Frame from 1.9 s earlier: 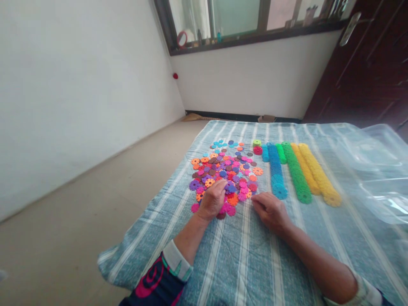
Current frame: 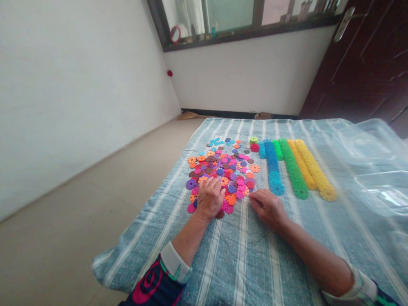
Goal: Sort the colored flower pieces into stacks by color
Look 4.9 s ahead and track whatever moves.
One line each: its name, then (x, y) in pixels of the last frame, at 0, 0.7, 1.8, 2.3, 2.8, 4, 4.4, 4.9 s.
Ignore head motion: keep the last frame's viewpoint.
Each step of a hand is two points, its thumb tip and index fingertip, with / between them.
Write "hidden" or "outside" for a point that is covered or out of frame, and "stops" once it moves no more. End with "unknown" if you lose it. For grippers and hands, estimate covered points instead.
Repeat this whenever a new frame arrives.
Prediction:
red flower piece: hidden hidden (229, 173) (222, 171) (231, 175) (249, 180) (250, 181) (247, 187)
left hand: (224, 189)/(224, 185) (226, 189)/(225, 190) (226, 176)/(228, 173) (222, 174)/(224, 174) (231, 176)/(233, 177) (251, 184)/(249, 180) (251, 184)/(249, 182) (251, 188)/(246, 190)
right hand: (252, 199)/(248, 202) (251, 198)/(248, 201) (251, 197)/(248, 201) (251, 197)/(247, 201) (252, 196)/(248, 199) (251, 196)/(247, 199) (251, 196)/(247, 199) (255, 193)/(253, 186)

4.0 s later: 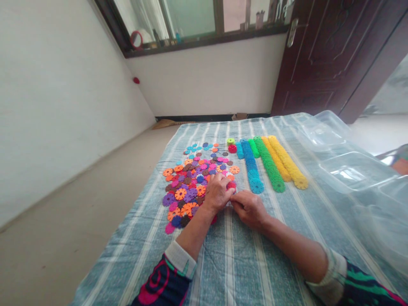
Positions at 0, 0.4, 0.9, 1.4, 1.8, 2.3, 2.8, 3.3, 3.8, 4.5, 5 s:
red flower piece: (231, 184) (231, 185) (229, 193) (236, 197) (235, 197) (234, 196) (235, 196) (234, 195) (234, 192) (236, 190) (232, 178)
red flower piece: hidden hidden hidden hidden hidden hidden (221, 182) (223, 182) (232, 191) (235, 190) (231, 178)
left hand: (234, 188)/(231, 184) (233, 189)/(231, 187) (233, 194)/(228, 196) (237, 197)/(232, 199) (238, 201)/(233, 199) (219, 181)/(221, 183) (221, 184)/(221, 185) (223, 183)/(223, 185) (231, 191)/(230, 192) (234, 192)/(233, 194) (231, 178)/(231, 179)
right hand: (234, 202)/(230, 206) (234, 201)/(231, 206) (237, 198)/(235, 190) (237, 199)/(233, 199) (237, 200)/(234, 200) (236, 199)/(234, 200) (235, 199)/(233, 201) (236, 199)/(232, 200) (236, 196)/(234, 196) (237, 194)/(235, 193) (236, 194)/(233, 185)

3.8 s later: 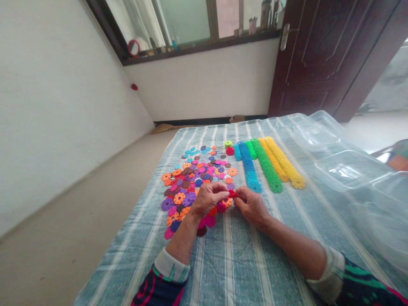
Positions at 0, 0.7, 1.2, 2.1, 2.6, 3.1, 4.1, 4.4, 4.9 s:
red flower piece: (232, 195) (234, 193) (230, 181) (231, 150) (231, 151) (230, 150) (230, 154) stops
red flower piece: (231, 194) (233, 193) (229, 180) (230, 150) (230, 150) (230, 150) hidden hidden hidden
left hand: (229, 194)/(229, 194) (232, 195)/(231, 196) (230, 180)/(229, 182) (227, 153)/(230, 154) (227, 153)/(231, 152) (227, 153)/(229, 151) (207, 172)/(208, 175) (206, 181)/(207, 184) (203, 183)/(205, 187)
right hand: (234, 199)/(233, 199) (236, 197)/(234, 195) (235, 197)/(232, 187) (230, 199)/(226, 197) (230, 200)/(226, 197) (231, 200)/(226, 198) (231, 201)/(227, 198) (232, 201)/(228, 199) (232, 202)/(230, 201)

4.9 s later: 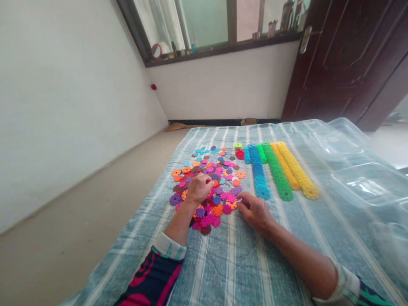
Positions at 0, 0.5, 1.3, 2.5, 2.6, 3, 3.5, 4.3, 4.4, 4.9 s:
red flower piece: (215, 183) (216, 183) (217, 184) (216, 183) (216, 184) (215, 185) (216, 185) (219, 191) (219, 190) (223, 191)
left hand: (211, 182)/(212, 186) (215, 186)/(219, 183) (215, 188)/(219, 185) (215, 181)/(214, 183) (215, 181)/(214, 183) (214, 183)/(215, 184) (214, 183)/(215, 184) (219, 190)/(219, 191) (220, 191)/(220, 191) (225, 193)/(224, 192)
right hand: (239, 204)/(236, 202) (239, 204)/(236, 201) (240, 204)/(237, 202) (220, 223)/(217, 206) (220, 222)/(218, 205) (208, 220)/(208, 206) (209, 217)/(210, 207) (220, 202)/(216, 202) (220, 200)/(216, 201) (227, 196)/(219, 196)

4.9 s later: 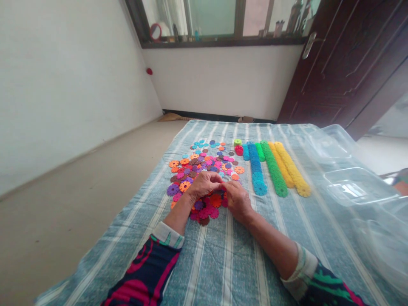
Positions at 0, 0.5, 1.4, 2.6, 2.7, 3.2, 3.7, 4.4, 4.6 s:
red flower piece: (222, 184) (228, 184) (228, 160) (239, 151) stops
left hand: (224, 186)/(223, 186) (227, 187)/(226, 185) (225, 160)/(227, 160) (235, 152)/(237, 152) (236, 153)/(237, 153) (226, 159)/(227, 161) (215, 172)/(217, 174) (200, 158)/(203, 160) (192, 154)/(195, 156)
right hand: (226, 189)/(218, 189) (229, 184)/(224, 182) (228, 183)/(226, 185) (226, 186)/(226, 191) (226, 186)/(226, 191) (227, 186)/(226, 192) stops

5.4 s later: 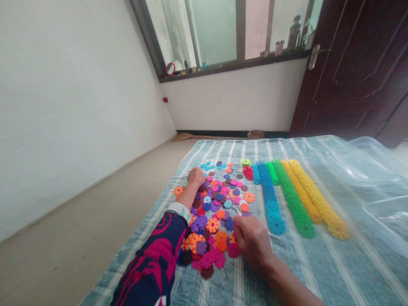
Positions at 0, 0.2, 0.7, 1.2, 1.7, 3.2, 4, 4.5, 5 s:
light blue flower piece: hidden (202, 172) (214, 172) (257, 177) (258, 179) stops
left hand: (203, 178)/(203, 176) (199, 175)/(200, 174) (211, 172)/(212, 171) (254, 179)/(256, 179) (253, 177)/(256, 176) (192, 181)/(191, 182) (206, 185)/(206, 184) (205, 187)/(206, 185) (222, 176)/(221, 175)

